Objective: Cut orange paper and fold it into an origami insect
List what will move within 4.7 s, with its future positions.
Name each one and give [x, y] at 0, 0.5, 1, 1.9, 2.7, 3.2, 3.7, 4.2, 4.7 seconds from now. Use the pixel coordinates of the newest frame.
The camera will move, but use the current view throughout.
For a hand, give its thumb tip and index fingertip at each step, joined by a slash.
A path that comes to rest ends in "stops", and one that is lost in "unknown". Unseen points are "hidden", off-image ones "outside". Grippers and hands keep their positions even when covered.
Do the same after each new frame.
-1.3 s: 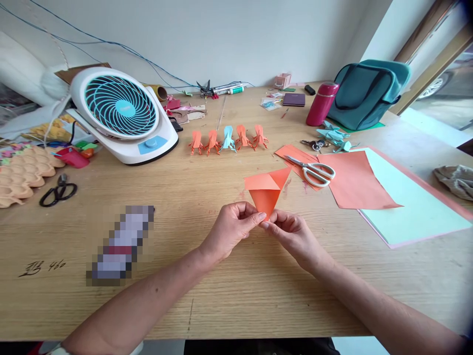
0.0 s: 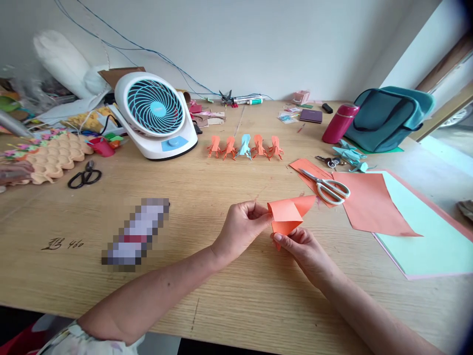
folded orange origami paper: [286, 215] [288, 217] [289, 219] [288, 221] [283, 205] [286, 208] [290, 209] [289, 211] [289, 205]
left hand: [281, 217]/[269, 224] [278, 215]/[273, 219] [273, 215]/[272, 219] [270, 211]/[264, 220] [264, 202]/[259, 209] [261, 207]/[257, 214] [275, 207]/[266, 213] [276, 208]/[265, 215] [274, 209]/[277, 205]
right hand: [274, 234]/[279, 249] [271, 240]/[277, 250] [273, 239]/[276, 249] [272, 237]/[277, 246] [277, 226]/[279, 238] [281, 225]/[278, 234] [283, 223]/[284, 235] [281, 225]/[282, 236] [285, 221]/[283, 233]

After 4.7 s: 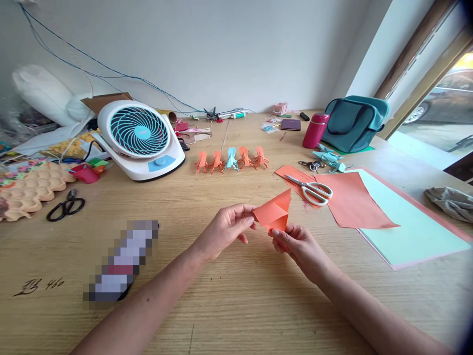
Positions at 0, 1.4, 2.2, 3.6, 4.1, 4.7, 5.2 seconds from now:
folded orange origami paper: [274, 213] [267, 227] [263, 222] [261, 212] [261, 222] [256, 248] [254, 248]
left hand: [260, 219]/[264, 214] [275, 234]/[267, 231] [263, 224]/[262, 229] [250, 212]/[242, 224] [253, 226]/[242, 238] [246, 258]/[237, 274] [244, 273]/[253, 267]
right hand: [271, 229]/[273, 241] [262, 242]/[262, 249] [264, 240]/[270, 254] [270, 234]/[279, 245] [281, 239]/[293, 251] [296, 282]/[277, 270] [291, 286]/[274, 269]

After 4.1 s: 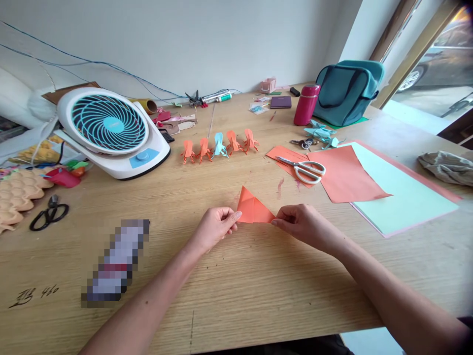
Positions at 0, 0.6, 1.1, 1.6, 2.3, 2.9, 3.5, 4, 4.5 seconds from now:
folded orange origami paper: [252, 208] [250, 234] stops
left hand: [244, 213]/[235, 226] [241, 244]/[233, 260] [238, 260]/[247, 253] [251, 290]/[256, 252] [248, 286]/[256, 253] [238, 282]/[243, 255] [237, 276]/[244, 252] [247, 270]/[252, 236] [249, 277]/[251, 235]
right hand: [274, 222]/[286, 232] [290, 262]/[271, 253] [286, 266]/[269, 252] [288, 264]/[271, 248] [290, 268]/[272, 254] [275, 268]/[265, 249] [269, 265]/[258, 248] stops

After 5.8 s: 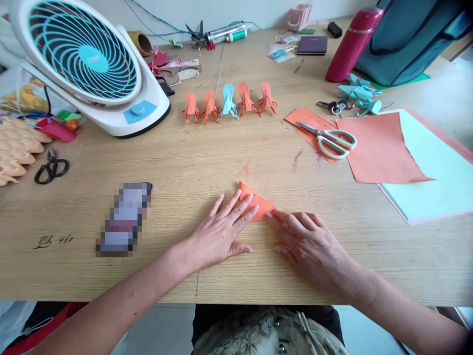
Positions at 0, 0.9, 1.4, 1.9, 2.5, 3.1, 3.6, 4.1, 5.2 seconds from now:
left hand: [252, 250]/[257, 207] [258, 263]/[260, 211] [254, 262]/[255, 209] [244, 249]/[247, 212] [248, 250]/[247, 205] [269, 248]/[247, 199] [269, 249]/[246, 196] [267, 233]/[243, 189] [268, 226]/[258, 188]
right hand: [278, 241]/[270, 219] [272, 241]/[267, 223] [266, 243]/[259, 217] [268, 242]/[260, 220] [268, 241]/[259, 220] [264, 241]/[258, 220] [265, 240]/[257, 220] [263, 243]/[255, 221] [264, 245]/[257, 221]

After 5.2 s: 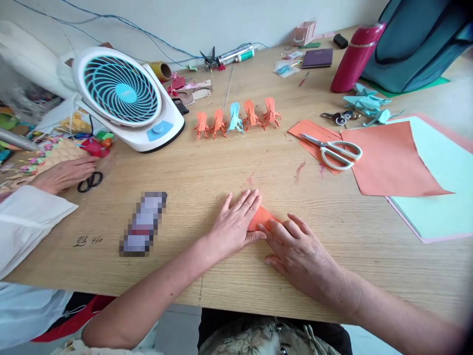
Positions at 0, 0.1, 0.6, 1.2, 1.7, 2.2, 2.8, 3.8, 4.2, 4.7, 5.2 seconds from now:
folded orange origami paper: [261, 218] [260, 221] [256, 218] [252, 212] [260, 197] [255, 193] [252, 210] [259, 202] [260, 196] [264, 189] [288, 176]
left hand: [270, 237]/[261, 199] [270, 239]/[263, 201] [260, 215]/[255, 187] [234, 185]/[244, 180] [248, 186]/[249, 196] [243, 184]/[240, 197] [250, 192]/[243, 204] [251, 191]/[243, 203] [247, 188]/[239, 202] [245, 185]/[234, 199] [242, 183]/[231, 203]
right hand: [266, 256]/[258, 231] [267, 255]/[259, 231] [276, 254]/[265, 233] [275, 213]/[269, 218] [273, 196]/[274, 204] [282, 191]/[278, 214] [267, 209]/[286, 223] [272, 203]/[291, 219] [277, 197]/[292, 219] [285, 193]/[299, 215] [297, 189]/[309, 210]

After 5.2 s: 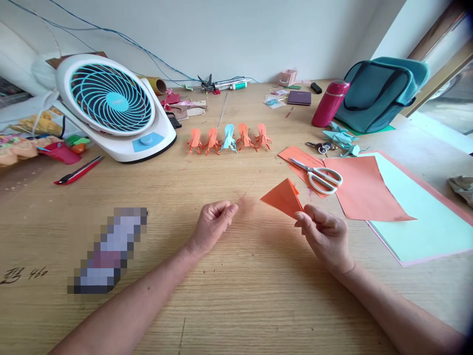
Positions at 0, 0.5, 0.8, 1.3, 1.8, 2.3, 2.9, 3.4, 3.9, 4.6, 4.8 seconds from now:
folded orange origami paper: [285, 199] [265, 220] [268, 224] [263, 223] [262, 207] [261, 234] [265, 258] [259, 265] [260, 267] [264, 269] [264, 269]
left hand: [239, 204]/[225, 224] [267, 240]/[265, 207] [264, 229]/[276, 227] [255, 220]/[261, 222] [231, 205]/[248, 201] [249, 218]/[255, 214] [255, 239]/[256, 238] [252, 242]/[253, 247] [262, 282]/[260, 258] [263, 275]/[257, 255] [264, 276]/[259, 255]
right hand: [295, 213]/[306, 234] [263, 257]/[278, 263] [265, 252]/[270, 254] [290, 208]/[281, 206] [284, 209]/[286, 215] [278, 222]/[278, 229] [272, 246]/[259, 235] [271, 251]/[257, 239] [274, 257]/[268, 257] [279, 265]/[267, 269] [274, 263]/[270, 268]

